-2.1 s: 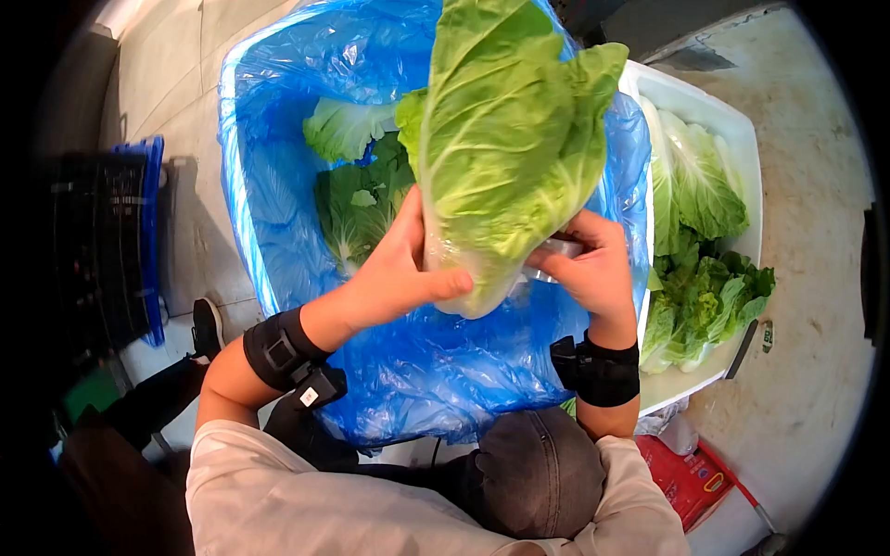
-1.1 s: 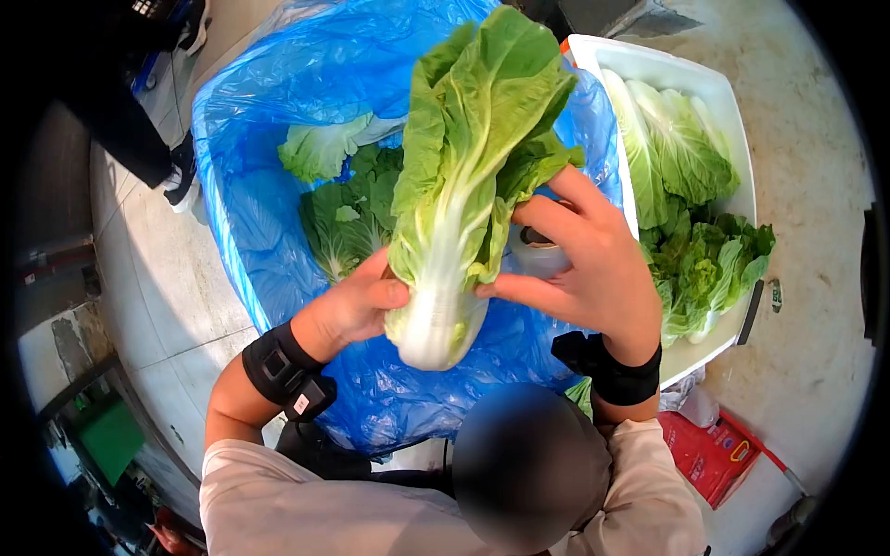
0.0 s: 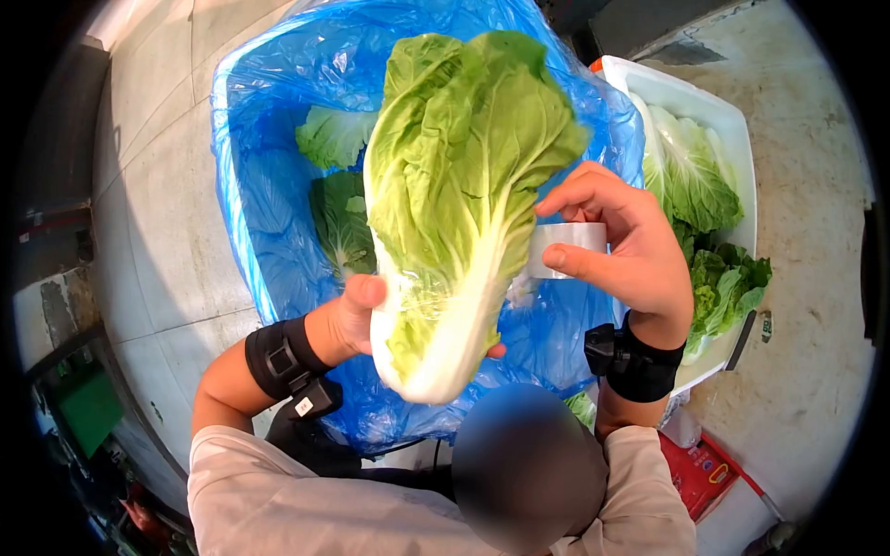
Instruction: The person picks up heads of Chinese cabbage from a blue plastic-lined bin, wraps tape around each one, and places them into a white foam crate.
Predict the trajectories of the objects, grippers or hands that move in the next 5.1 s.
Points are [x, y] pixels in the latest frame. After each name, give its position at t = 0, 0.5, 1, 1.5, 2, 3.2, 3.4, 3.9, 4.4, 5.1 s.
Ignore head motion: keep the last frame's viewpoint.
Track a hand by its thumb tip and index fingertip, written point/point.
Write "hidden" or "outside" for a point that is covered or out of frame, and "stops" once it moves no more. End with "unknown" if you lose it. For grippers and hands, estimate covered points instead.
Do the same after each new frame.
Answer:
large Chinese cabbage: [456, 215] [474, 189] [503, 193] [536, 156] [485, 160] [449, 190] [475, 187] [469, 162] [452, 170] [457, 177]
roll of clear tape: [569, 249] [578, 266] [576, 271] [546, 266] [517, 262] [528, 260] [542, 262] [529, 251] [521, 258] [525, 251]
left hand: [373, 278]/[493, 259] [393, 291]/[472, 240] [381, 274]/[467, 239] [416, 191]/[450, 179] [480, 264]/[450, 176] [323, 266]/[492, 256] [383, 277]/[476, 235] [441, 238]/[440, 179] [348, 196]/[446, 198] [451, 246]/[466, 206]
right hand: [543, 259]/[544, 214] [546, 269]/[552, 226] [544, 277]/[540, 244] [541, 227]/[530, 195] [489, 248]/[493, 218] [485, 285]/[479, 235] [502, 291]/[488, 237] [481, 245]/[492, 203] [497, 248]/[497, 204] [485, 242]/[496, 198]

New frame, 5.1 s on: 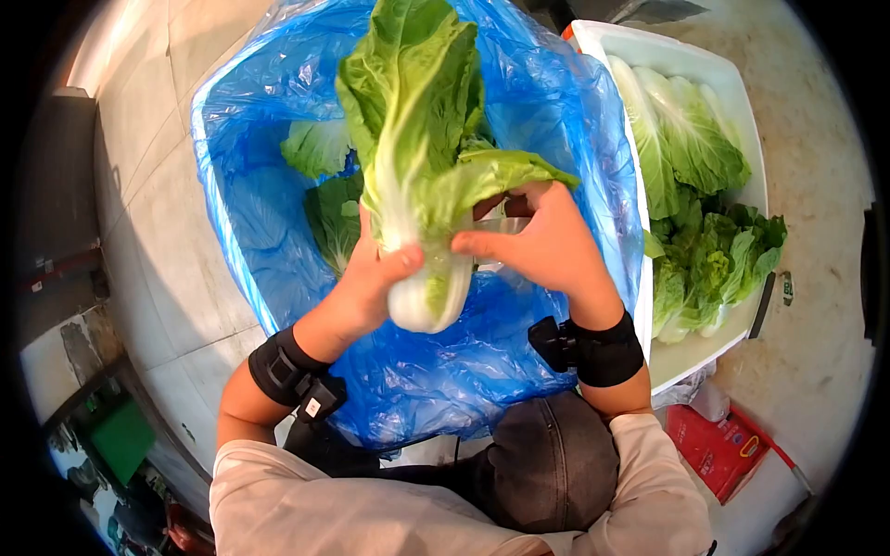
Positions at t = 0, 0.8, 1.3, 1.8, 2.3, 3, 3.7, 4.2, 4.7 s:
large Chinese cabbage: [421, 170] [442, 199] [440, 191] [436, 191] [439, 187] [438, 200] [410, 172] [397, 169] [375, 151]
roll of clear tape: [503, 236] [533, 239] [518, 247] [514, 265] hidden hidden [504, 224] stops
left hand: [415, 242]/[442, 198] [411, 233]/[458, 225] [430, 260]/[454, 213] [417, 251]/[453, 217] [438, 252]/[443, 199] [433, 261]/[442, 217] [398, 208]/[438, 198] [419, 214]/[427, 181] [403, 200]/[398, 167]
right hand: [458, 232]/[468, 185] [496, 235]/[513, 213] [475, 253]/[495, 216] [510, 255]/[506, 203] [494, 259]/[483, 212] [493, 252]/[483, 201] [480, 218]/[486, 186] [500, 188]/[486, 180] [491, 215]/[488, 187]

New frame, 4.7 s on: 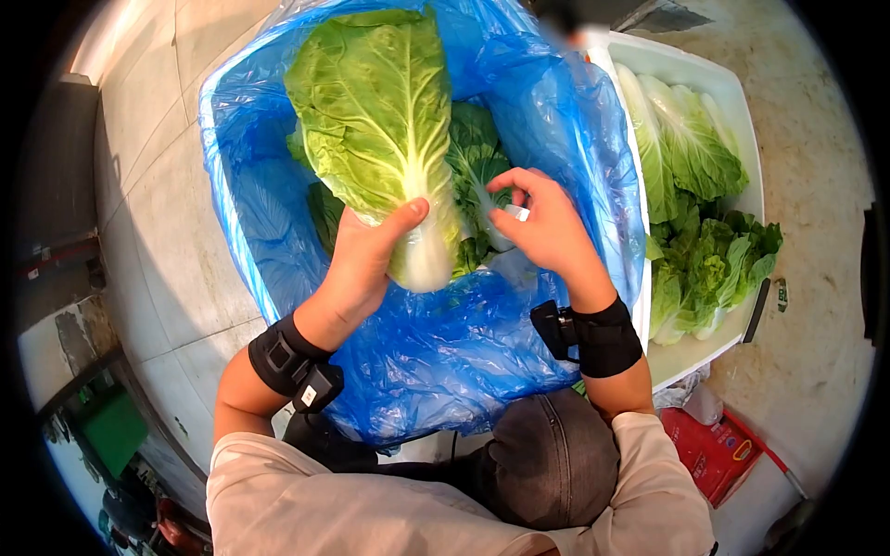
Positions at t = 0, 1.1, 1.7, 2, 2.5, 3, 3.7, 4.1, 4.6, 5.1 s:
large Chinese cabbage: [389, 146] [473, 141] [445, 163] [471, 150] [419, 182] [494, 207] [764, 138] [779, 127] [729, 127] [728, 132]
roll of clear tape: [509, 225] hidden hidden hidden hidden hidden [584, 282] stops
left hand: [417, 194]/[409, 162] [452, 245]/[421, 166] [461, 240]/[373, 147] [452, 282]/[365, 151] [439, 279]/[457, 204] [536, 337]/[540, 211] [800, 249]/[816, 149] [743, 177]/[737, 103] [695, 189]/[696, 158] [687, 201]/[698, 175]
right hand: [498, 213]/[495, 186] [493, 188]/[458, 167] [448, 244]/[449, 165] [456, 289]/[460, 195] [447, 296]/[453, 177] [611, 390]/[612, 232] [771, 254]/[789, 202] [797, 141]/[799, 136] [747, 120]/[741, 129] [722, 127]/[721, 117]

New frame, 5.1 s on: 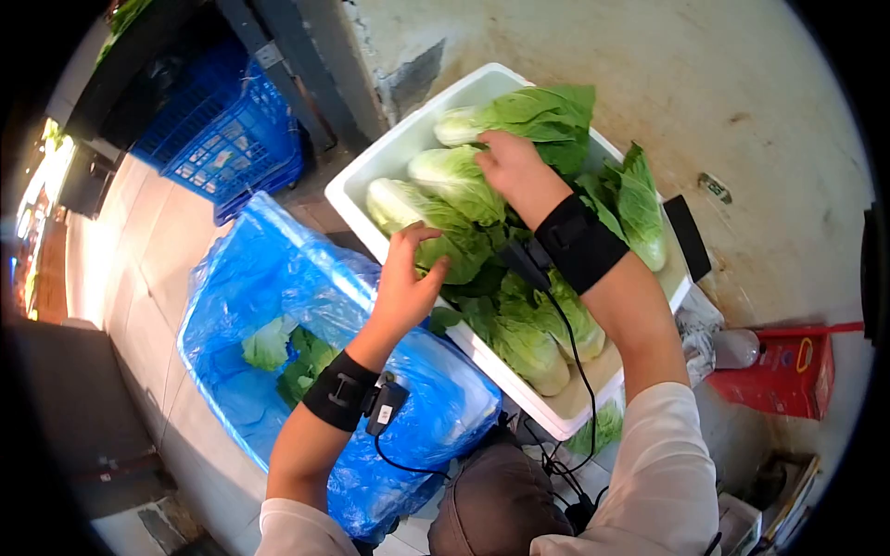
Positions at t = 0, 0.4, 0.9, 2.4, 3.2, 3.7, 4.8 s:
slender Chinese cabbage: hidden hidden hidden hidden [334, 332] [334, 332] [353, 322]
left hand: [443, 256]/[436, 228] [452, 271]/[451, 244] [453, 278]/[452, 251] [349, 365]/[358, 354] [371, 389]/[363, 365] [370, 375]/[367, 360] [365, 385]/[364, 371]
right hand: [475, 140]/[477, 129] [462, 130]/[465, 100] [489, 138]/[488, 105] [495, 354]/[480, 342] [372, 391]/[361, 380] [400, 390]/[391, 375] [388, 361]/[401, 322]

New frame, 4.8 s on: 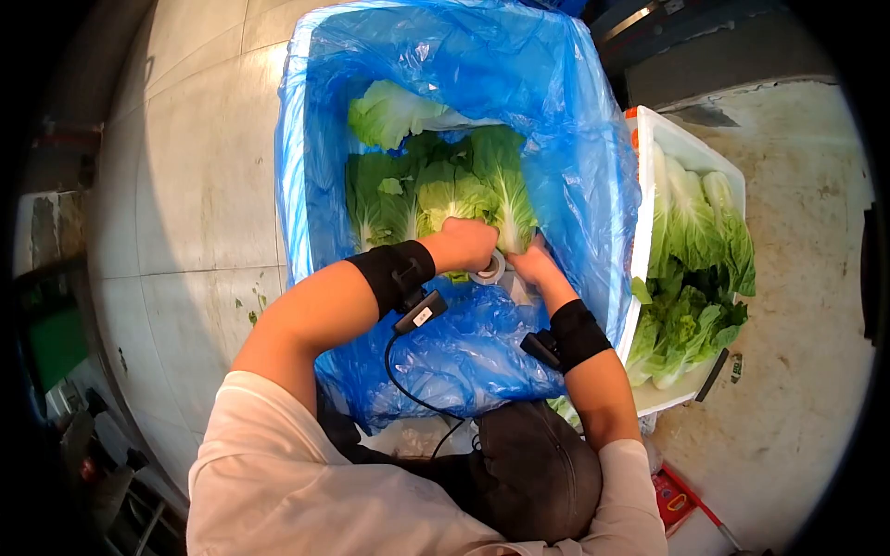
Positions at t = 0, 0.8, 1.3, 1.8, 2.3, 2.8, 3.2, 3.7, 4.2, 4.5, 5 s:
slender Chinese cabbage: [506, 190] [506, 192] [510, 195] [536, 188] [557, 142] [595, 149] [589, 182] [615, 189] [537, 135] [512, 133] [551, 130]
left hand: [481, 258]/[483, 242] [474, 256]/[478, 245] [477, 254]/[476, 246] [532, 249]/[514, 224] [563, 181]/[537, 146] [547, 176]/[533, 145] [546, 163]/[522, 153] [543, 159]/[551, 160] [548, 148]/[527, 117] [536, 134]/[520, 107] [548, 140]/[528, 114]
right hand: [502, 251]/[535, 230] [496, 247]/[520, 228] [512, 241]/[535, 237] [575, 237]/[555, 231] [561, 253]/[535, 211] [555, 218]/[564, 185] [620, 229]/[558, 188] [624, 218]/[571, 195] [581, 194]/[529, 182] [550, 203]/[532, 182] [567, 211]/[547, 184]

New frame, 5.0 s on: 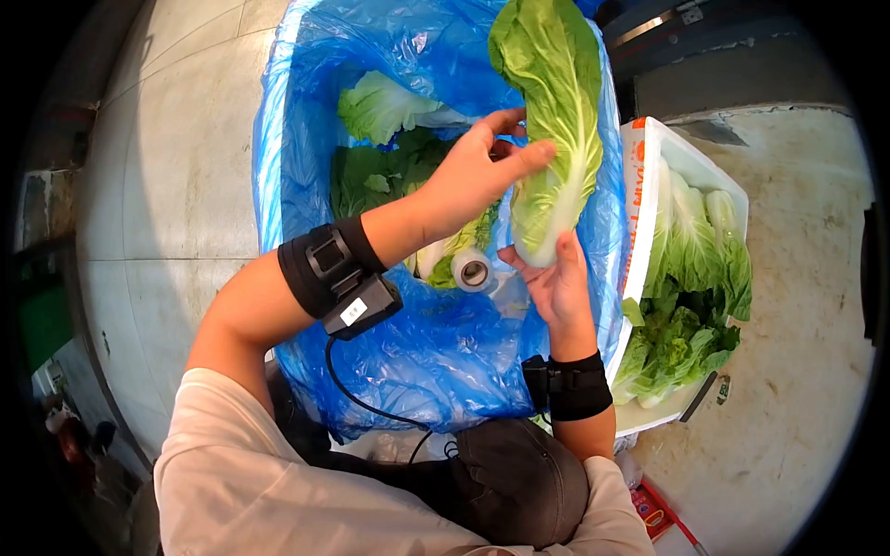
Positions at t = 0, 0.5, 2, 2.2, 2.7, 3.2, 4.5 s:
slender Chinese cabbage: [553, 136] [527, 138] [575, 175] [542, 187] [493, 178] [492, 157] [489, 136]
left hand: [549, 148]/[529, 116] [553, 159]/[537, 125] [494, 100]/[566, 134] [479, 130]/[527, 149] [501, 108]/[587, 145] [501, 100]/[557, 115] [479, 82]/[511, 103]
right hand: [564, 227]/[544, 194] [569, 224]/[527, 192] [637, 267]/[519, 244] [619, 295]/[512, 292] [609, 264]/[495, 259] [587, 220]/[522, 200] [619, 264]/[667, 243]

